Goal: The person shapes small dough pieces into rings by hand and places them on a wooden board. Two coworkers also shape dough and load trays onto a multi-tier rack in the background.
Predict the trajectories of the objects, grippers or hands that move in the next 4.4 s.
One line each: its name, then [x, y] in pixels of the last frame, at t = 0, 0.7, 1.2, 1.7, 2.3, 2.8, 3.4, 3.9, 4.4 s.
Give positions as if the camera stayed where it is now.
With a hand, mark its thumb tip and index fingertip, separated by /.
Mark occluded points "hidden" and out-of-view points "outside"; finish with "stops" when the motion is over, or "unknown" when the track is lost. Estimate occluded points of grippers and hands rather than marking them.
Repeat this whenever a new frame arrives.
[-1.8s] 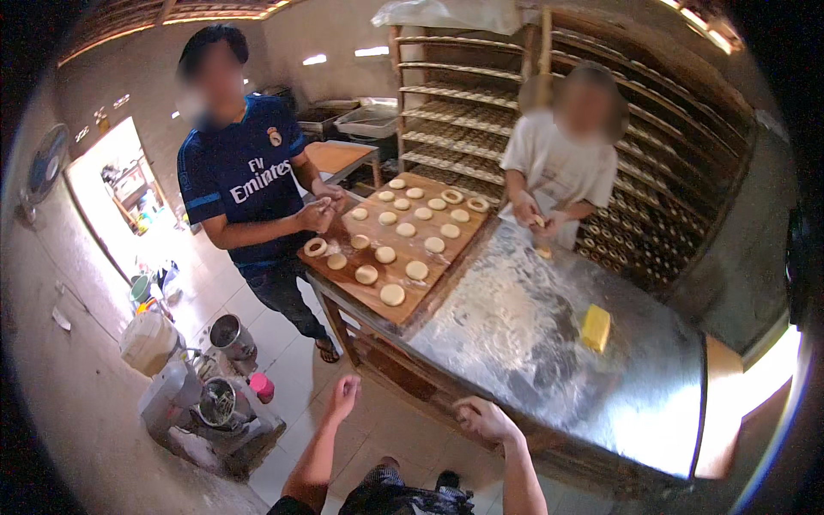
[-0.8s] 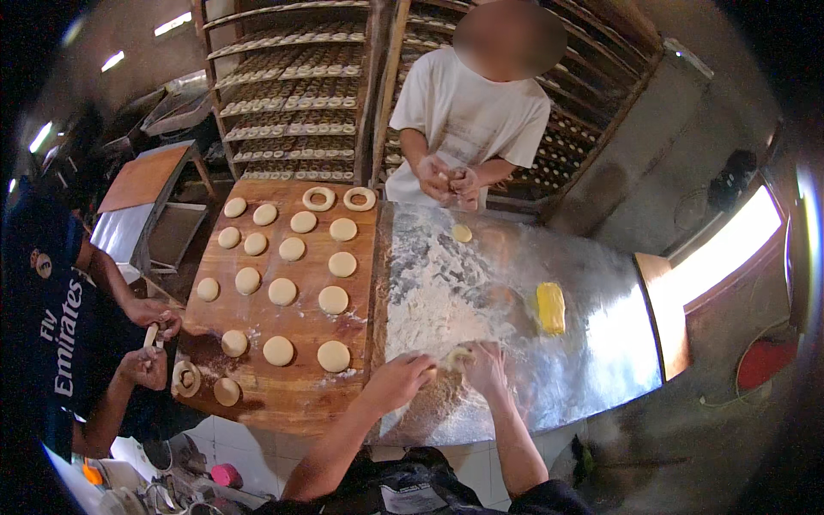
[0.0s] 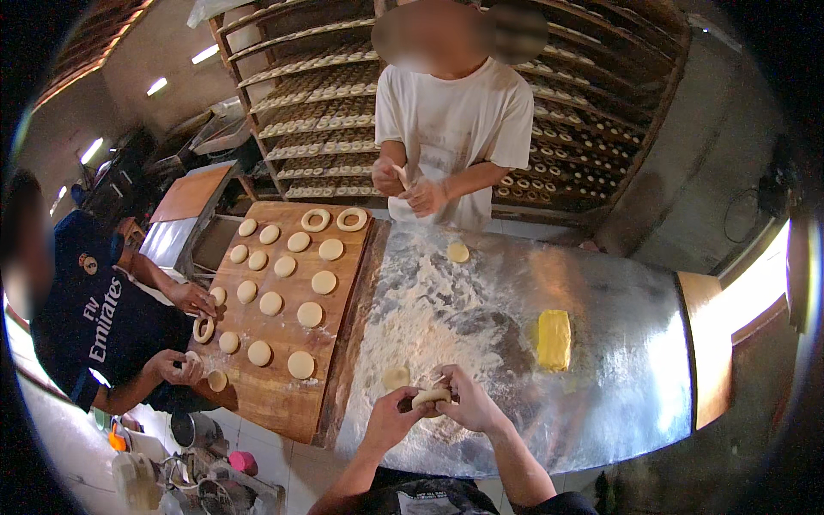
pale dough piece: [431, 397] [406, 399] [369, 416] [326, 427] [305, 408] [289, 409] stops
pale dough piece: [259, 353] [259, 353] [259, 353] [259, 353] [259, 353] [259, 353] [271, 355] [415, 352] [410, 353]
pale dough piece: [301, 364] [301, 364] [301, 364] [301, 364] [301, 364] [301, 364] [301, 372] [452, 380] [451, 389]
left hand: [428, 408]/[421, 397] [397, 398]/[390, 378] [366, 405]/[365, 400] [323, 410]/[322, 401] [305, 394]/[303, 382] [294, 410]/[276, 382] [282, 363]/[273, 352] [415, 346]/[414, 334] [451, 398]/[446, 388]
right hand: [437, 404]/[439, 373] [404, 407]/[417, 373] [375, 421]/[365, 378] [353, 414]/[335, 382] [310, 385]/[322, 374] [304, 408]/[321, 370] [306, 377]/[314, 362] [455, 384]/[462, 366] [455, 398]/[466, 370]

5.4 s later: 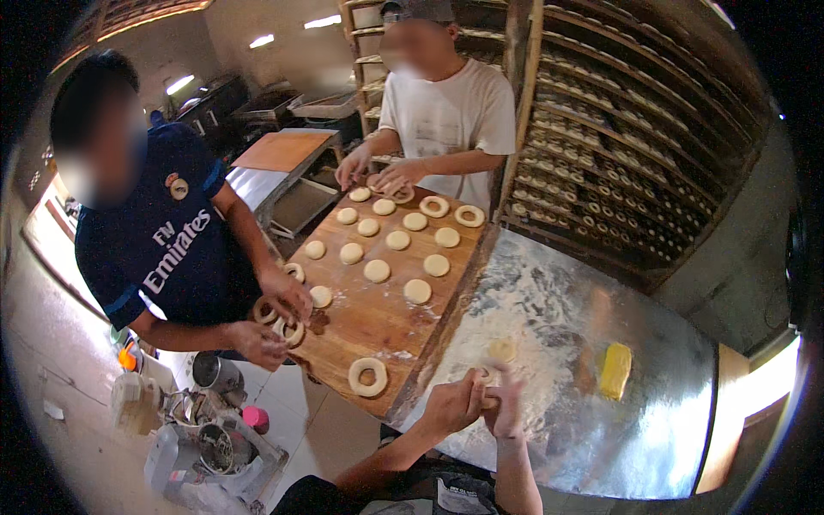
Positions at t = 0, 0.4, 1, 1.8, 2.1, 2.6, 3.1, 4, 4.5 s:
pale dough piece: [479, 371] [479, 371] [479, 371] [479, 371] [486, 375] [509, 388] [528, 391] [487, 389] [399, 338]
pale dough piece: [489, 397] [437, 383] [417, 369] [403, 341] stops
left hand: [480, 386]/[476, 378] [440, 378]/[440, 371] [415, 357]/[413, 350] [395, 337]/[397, 307] [407, 347]/[408, 327] [499, 395]/[493, 391] [505, 387]/[508, 368] [467, 366]/[465, 364] [392, 322]/[392, 319]
right hand: [501, 386]/[477, 368] [444, 375]/[447, 355] [454, 362]/[428, 337] [412, 344]/[436, 312] [493, 384]/[514, 382] [500, 398]/[528, 376] [520, 397]/[533, 368] [499, 363]/[487, 345] [420, 314]/[411, 301]

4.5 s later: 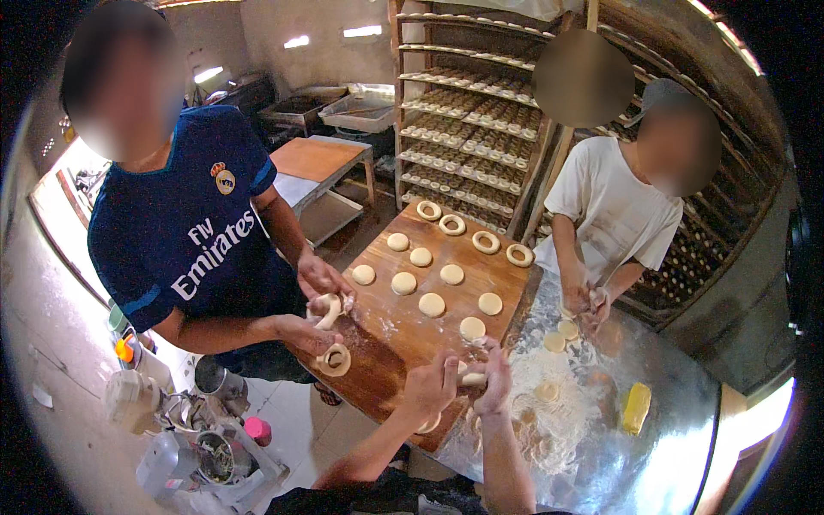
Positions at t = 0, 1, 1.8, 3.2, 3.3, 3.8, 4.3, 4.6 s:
pale dough piece: [472, 380] [409, 343] stops
pale dough piece: [472, 328] [472, 328] [541, 393] [577, 418] [585, 425] [556, 409] [509, 353] [494, 333]
pale dough piece: [431, 304] [431, 304] [517, 354] [549, 387] stops
left hand: [455, 360]/[451, 356] [405, 355]/[399, 319] [517, 359]/[513, 344] [571, 417]/[568, 401] [569, 413]/[562, 404] [537, 390]/[529, 383] [508, 358]/[499, 349] [494, 330]/[491, 328]
right hand: [482, 353]/[469, 339] [413, 341]/[427, 310] [533, 394]/[546, 378] [591, 408]/[581, 393] [605, 401]/[582, 388] [584, 390]/[556, 371] [512, 356]/[508, 336] [491, 341]/[498, 319]

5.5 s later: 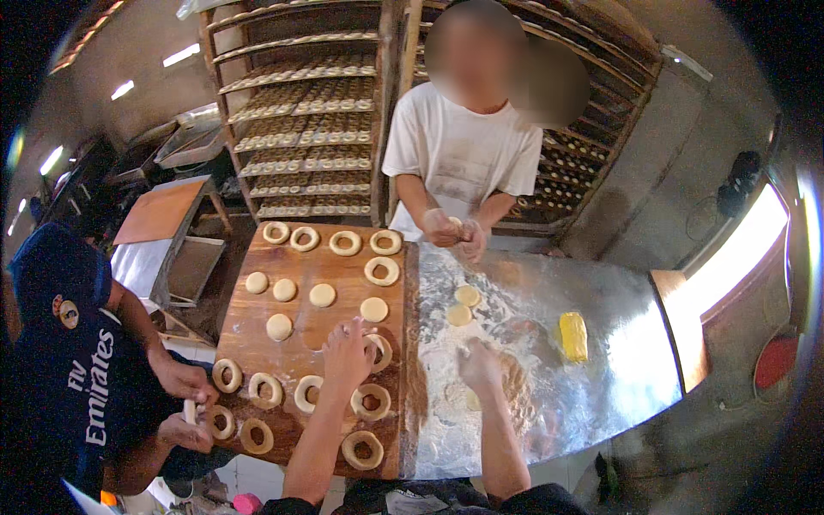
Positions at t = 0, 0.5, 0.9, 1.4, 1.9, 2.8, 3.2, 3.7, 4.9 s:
pale dough piece: [474, 398] [474, 398] [474, 398] [474, 398] [474, 398] [474, 398] [474, 398] [481, 397] [522, 383]
pale dough piece: [466, 353] [493, 373] [521, 373] [538, 388] [478, 412] [313, 444] stops
left hand: [368, 345]/[357, 320] [487, 381]/[477, 372] [507, 377]/[503, 360] [511, 374]/[506, 364] [446, 404]/[440, 400] [301, 432]/[294, 417] [301, 436]/[268, 415] [368, 428]/[368, 415] [501, 387]/[502, 369]
right hand: [453, 350]/[466, 338] [491, 382]/[495, 360] [507, 372]/[512, 341] [537, 360]/[513, 354] [464, 391]/[445, 376] [310, 426]/[304, 401] [322, 430]/[316, 392] [485, 386]/[499, 370] [513, 391]/[505, 364]

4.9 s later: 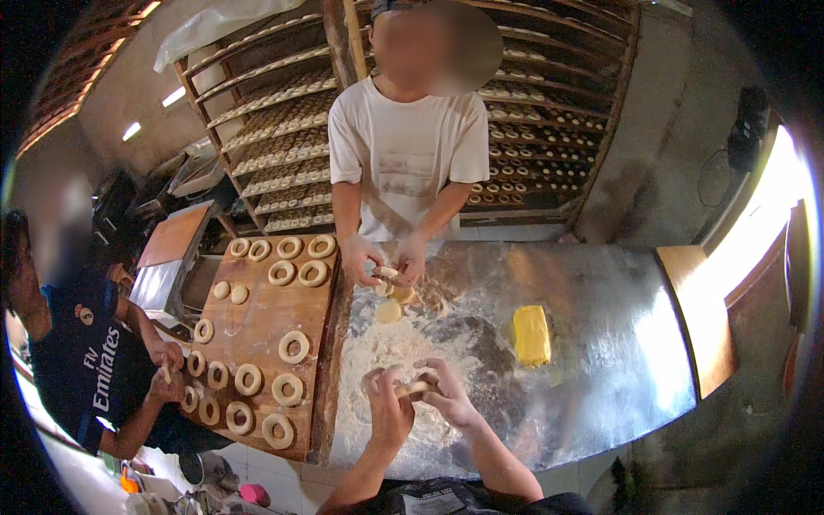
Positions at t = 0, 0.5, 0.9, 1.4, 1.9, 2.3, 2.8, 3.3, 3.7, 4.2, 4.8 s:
pale dough piece: [412, 388] [417, 403] [374, 401] [313, 363] [263, 325] [262, 344] stops
pale dough piece: [389, 313] [389, 313] [389, 313] [389, 313] [389, 313] [389, 313] [405, 314] [406, 365] [417, 362] [406, 381] [323, 343]
left hand: [404, 389]/[400, 370] [401, 390]/[402, 385] [362, 384]/[365, 380] [317, 355]/[314, 349] [270, 322]/[267, 317] [269, 348]/[254, 326] [293, 342]/[280, 321] [408, 374]/[401, 365] [415, 366]/[412, 352] [391, 360]/[383, 349] [332, 336]/[330, 329]
right hand: [421, 395]/[417, 365] [431, 371]/[415, 365] [421, 365]/[376, 355] [337, 333]/[316, 325] [268, 317]/[277, 308] [275, 342]/[279, 308] [407, 313]/[425, 309] [411, 368]/[418, 339] [424, 351]/[444, 322] [429, 349]/[401, 340] [338, 339]/[330, 324]

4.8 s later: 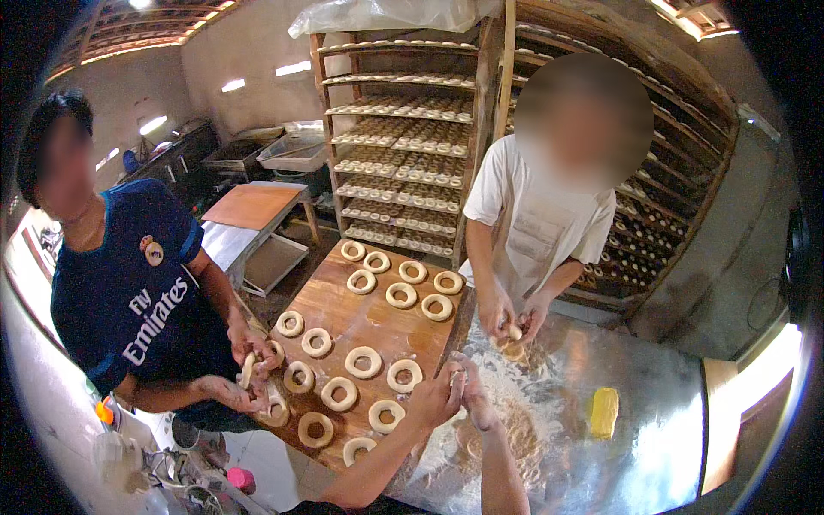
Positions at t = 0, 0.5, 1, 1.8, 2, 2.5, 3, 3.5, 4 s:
pale dough piece: [460, 384] [440, 335] [423, 340] stops
pale dough piece: [513, 351] [513, 351] [513, 351] [519, 367] [528, 389] [545, 403] [547, 422] [505, 412] [418, 364]
left hand: [460, 377]/[456, 369] [442, 335]/[436, 329] [426, 312]/[414, 291] [476, 370]/[472, 359] [520, 393]/[513, 388] [523, 403]/[527, 383] [527, 406]/[517, 396] [495, 399]/[488, 396] [425, 350]/[421, 352]
right hand: [473, 383]/[456, 364] [455, 331]/[444, 318] [443, 320]/[472, 305] [512, 368]/[523, 361] [523, 397]/[534, 380] [536, 403]/[547, 373] [568, 394]/[536, 386] [515, 390]/[501, 379] [440, 347]/[427, 336]

